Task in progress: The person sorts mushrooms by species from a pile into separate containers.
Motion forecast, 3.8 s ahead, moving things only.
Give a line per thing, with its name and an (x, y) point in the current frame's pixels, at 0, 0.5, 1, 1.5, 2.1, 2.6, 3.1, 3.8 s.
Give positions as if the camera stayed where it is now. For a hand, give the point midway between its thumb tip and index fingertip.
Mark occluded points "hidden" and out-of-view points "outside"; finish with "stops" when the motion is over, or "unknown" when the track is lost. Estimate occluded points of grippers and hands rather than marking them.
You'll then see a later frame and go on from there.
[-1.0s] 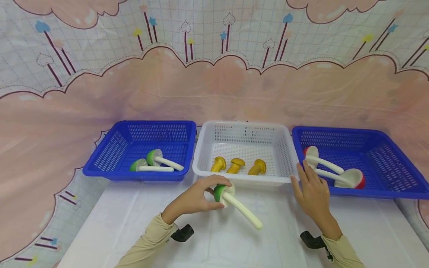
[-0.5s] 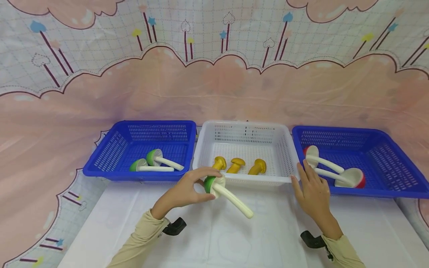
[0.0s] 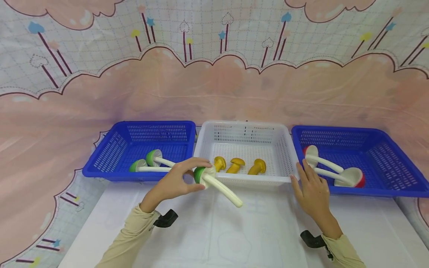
green-capped toy mushroom with long white stem: (216, 184) (201, 167) (188, 159) (175, 146) (167, 143) (162, 142) (169, 145) (172, 149)
left hand: (204, 177) (189, 161) (177, 153) (163, 141) (155, 139) (153, 139) (159, 139) (159, 143)

